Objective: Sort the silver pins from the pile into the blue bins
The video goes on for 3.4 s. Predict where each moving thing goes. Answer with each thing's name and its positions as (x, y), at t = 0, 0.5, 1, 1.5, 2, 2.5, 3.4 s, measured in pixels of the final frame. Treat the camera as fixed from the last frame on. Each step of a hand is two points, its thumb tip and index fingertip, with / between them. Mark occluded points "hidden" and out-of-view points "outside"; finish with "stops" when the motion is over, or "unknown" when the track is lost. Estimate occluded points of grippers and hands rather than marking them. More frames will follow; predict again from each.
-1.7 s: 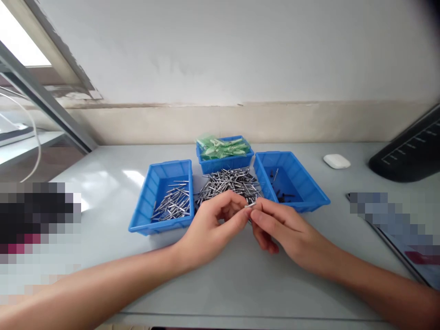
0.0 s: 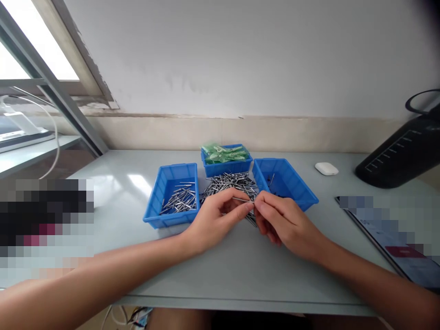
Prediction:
silver metal pin: (244, 201) (244, 196) (251, 202) (246, 200) (257, 192) (259, 206) (253, 232)
left hand: (253, 205)/(250, 206) (249, 202)/(245, 205) (255, 206)/(252, 211) (246, 206)/(247, 209) (262, 204)/(259, 212) (260, 213)/(261, 225) (253, 236)/(264, 243)
right hand: (254, 202)/(262, 225) (249, 208)/(259, 227) (254, 200)/(254, 211) (255, 208)/(253, 223) (254, 212)/(254, 234) (257, 224)/(260, 242) (261, 231)/(253, 231)

